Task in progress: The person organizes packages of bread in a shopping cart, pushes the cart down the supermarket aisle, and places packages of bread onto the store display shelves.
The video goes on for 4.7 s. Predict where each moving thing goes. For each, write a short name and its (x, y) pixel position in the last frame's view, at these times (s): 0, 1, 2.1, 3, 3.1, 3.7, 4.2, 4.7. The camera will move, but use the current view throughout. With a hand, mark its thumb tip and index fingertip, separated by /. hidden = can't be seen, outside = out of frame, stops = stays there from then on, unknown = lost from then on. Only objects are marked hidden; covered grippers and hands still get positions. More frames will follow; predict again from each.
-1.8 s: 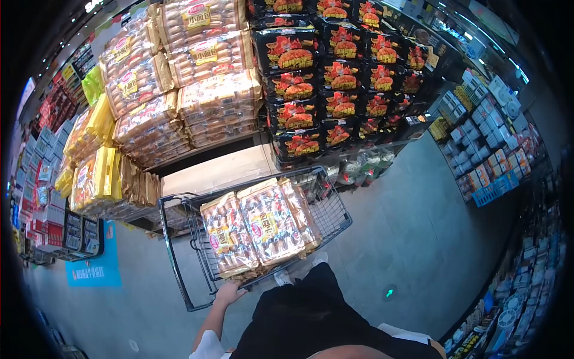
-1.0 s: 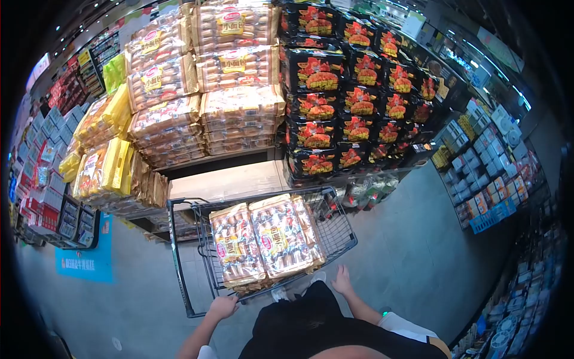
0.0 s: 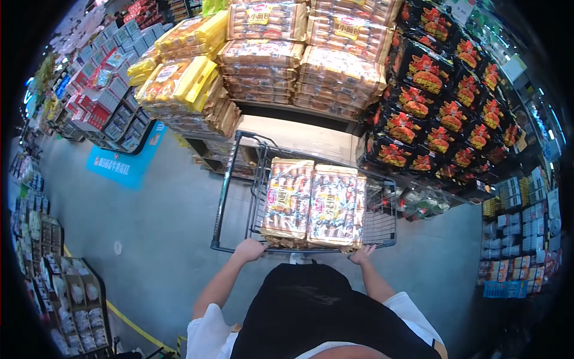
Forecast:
black wire shopping cart: (305, 199) (310, 203) (307, 199) (303, 207) (303, 208) (312, 212) (315, 207) (315, 204)

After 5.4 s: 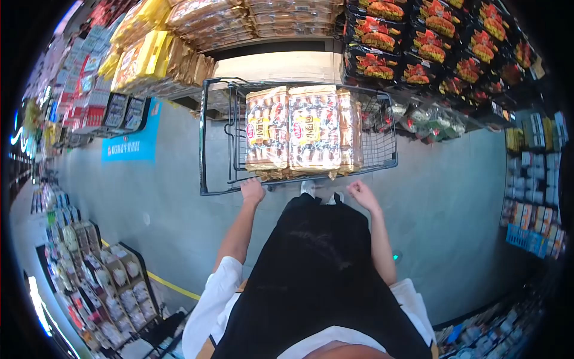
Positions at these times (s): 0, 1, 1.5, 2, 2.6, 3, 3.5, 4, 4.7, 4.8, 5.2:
black wire shopping cart: (299, 135) (259, 180) (236, 209) (236, 214) (195, 172) (212, 157) (219, 142) (202, 117) (260, 98) stops
gold-edged package of bread rolls: (267, 128) (267, 128) (278, 172) (276, 188) (254, 190) (260, 185) (260, 174) (237, 154) (277, 175) (275, 165) (233, 74)
gold-edged package of bread rolls: (314, 128) (314, 128) (306, 169) (301, 177) (272, 165) (286, 160) (294, 148) (283, 135) (331, 160) stops
left hand: (260, 190)/(254, 183) (270, 249)/(272, 240) (206, 318)/(208, 318) (198, 267)/(201, 265) (172, 193)/(174, 189) (170, 184)/(174, 180) (165, 144)/(170, 140) (165, 122)/(171, 120) (192, 95)/(199, 93) (196, 94)/(203, 93) (212, 80)/(220, 81)
right hand: (349, 187)/(350, 185) (271, 203)/(278, 199) (222, 226)/(234, 213) (228, 233)/(240, 228) (189, 187)/(202, 187) (199, 178)/(212, 179) (204, 163)/(211, 175) (202, 146)/(206, 159) (255, 148)/(263, 159) (257, 150)/(266, 160) (236, 88)/(236, 90)

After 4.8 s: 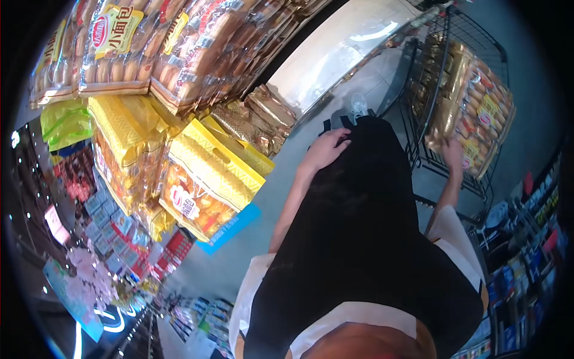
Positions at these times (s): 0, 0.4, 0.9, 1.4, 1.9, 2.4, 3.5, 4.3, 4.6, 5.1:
gold-edged package of bread rolls: (466, 142) (474, 111) (335, 63) (306, 66) (309, 66) (310, 71) stops
gold-edged package of bread rolls: (484, 103) (484, 103) (484, 103) (484, 103) (484, 103) (484, 103) (482, 96) (485, 102) (485, 93) (379, 53)
left hand: (349, 142)/(348, 133) (370, 112)/(371, 104) (269, 105)/(284, 89) (277, 95)/(264, 103) (300, 103)/(286, 104) (306, 134)/(308, 128) (223, 218)/(225, 179) (248, 170)/(257, 151) (245, 167)/(251, 147) (250, 197)/(259, 177)
right hand: (440, 138)/(446, 139) (505, 135)/(501, 135) (382, 50)/(368, 53) (342, 45)/(337, 46) (351, 56)/(359, 50) (411, 60)/(407, 59) (466, 103)/(459, 102) (471, 108)/(466, 107) (490, 105)/(487, 109) (390, 75)/(385, 80)

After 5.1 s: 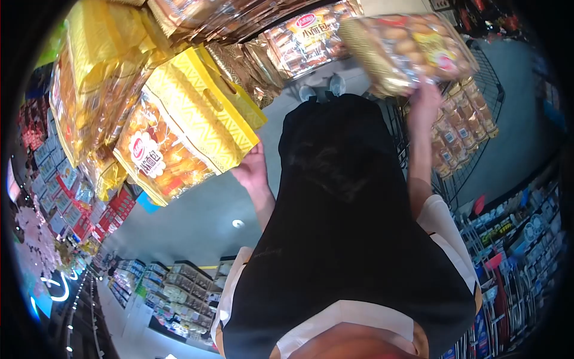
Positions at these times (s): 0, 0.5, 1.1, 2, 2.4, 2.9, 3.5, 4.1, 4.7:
gold-edged package of bread rolls: (411, 52) (322, 45) (323, 44) (317, 33) (316, 36) (316, 36) (316, 36) (316, 36) hidden
gold-edged package of bread rolls: hidden hidden hidden (469, 122) (469, 122) (461, 123) (466, 102) (502, 80) (324, 32)
left hand: (221, 157)/(235, 136) (207, 174)/(217, 151) (296, 111)/(300, 108) (294, 70)/(307, 72) (310, 65)/(324, 68) (331, 62)/(334, 60) (312, 106)/(315, 105) (395, 81)/(396, 71) (287, 73)/(262, 66)
right hand: (421, 77)/(414, 78) (316, 79)/(311, 84) (344, 65)/(338, 76) (334, 52)/(330, 61) (413, 72)/(406, 72) (460, 116)/(460, 117) (482, 92)/(484, 93) unknown

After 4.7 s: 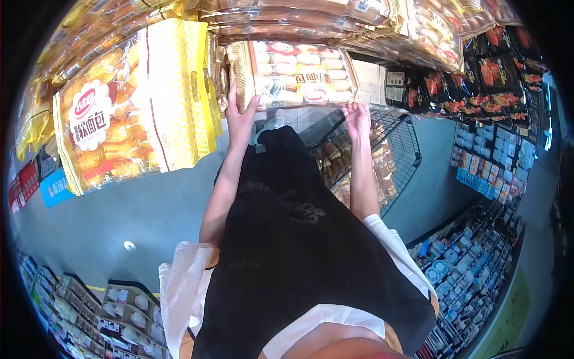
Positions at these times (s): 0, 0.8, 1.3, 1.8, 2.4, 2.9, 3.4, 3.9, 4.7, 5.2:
gold-edged package of bread rolls: (294, 74) (279, 70) (273, 71) (273, 71) (273, 71) (273, 71) hidden hidden hidden hidden
gold-edged package of bread rolls: hidden (388, 171) (388, 171) (393, 165) (447, 180) (361, 112) (290, 68) (298, 68) (295, 76) (295, 76)
left hand: (259, 96)/(236, 80) (289, 99)/(294, 100) (303, 94)/(310, 92) (316, 102)/(316, 100) (349, 146)/(350, 141) (297, 134)/(283, 106) (261, 103)/(228, 84) (292, 140)/(270, 119) (284, 114)/(292, 116) (226, 147)/(234, 144)
right hand: (358, 102)/(358, 99) (361, 137)/(358, 129) (376, 169)/(378, 169) (381, 153)/(383, 152) (469, 222)/(469, 221) (428, 144)/(426, 141) (356, 100)/(355, 96) (354, 102)/(354, 91) (363, 115)/(363, 107) (359, 158)/(357, 152)

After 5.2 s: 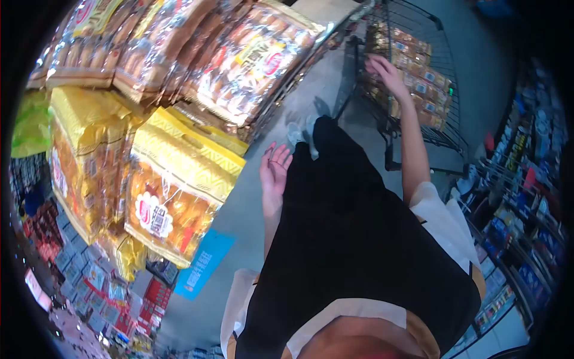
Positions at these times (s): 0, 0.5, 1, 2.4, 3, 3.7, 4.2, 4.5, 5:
black wire shopping cart: (411, 85) (411, 85) (399, 83) (367, 63) (375, 72) (378, 111) (359, 187) (353, 217) (353, 235)
left hand: (269, 151)/(275, 143) (367, 157)/(371, 154) (431, 173)/(419, 171) (423, 122)/(410, 121) (443, 123)/(437, 124) (419, 175)/(409, 178) (446, 129)/(438, 126) (420, 169)/(413, 169) (405, 197)/(399, 203)
right hand: (376, 63)/(371, 60) (436, 181)/(442, 174) (450, 187)/(450, 183) (476, 132)/(474, 133) (482, 129)/(481, 131) (477, 132)/(475, 133) (484, 147)/(482, 148) (482, 132)/(481, 133) (476, 102)/(474, 104)

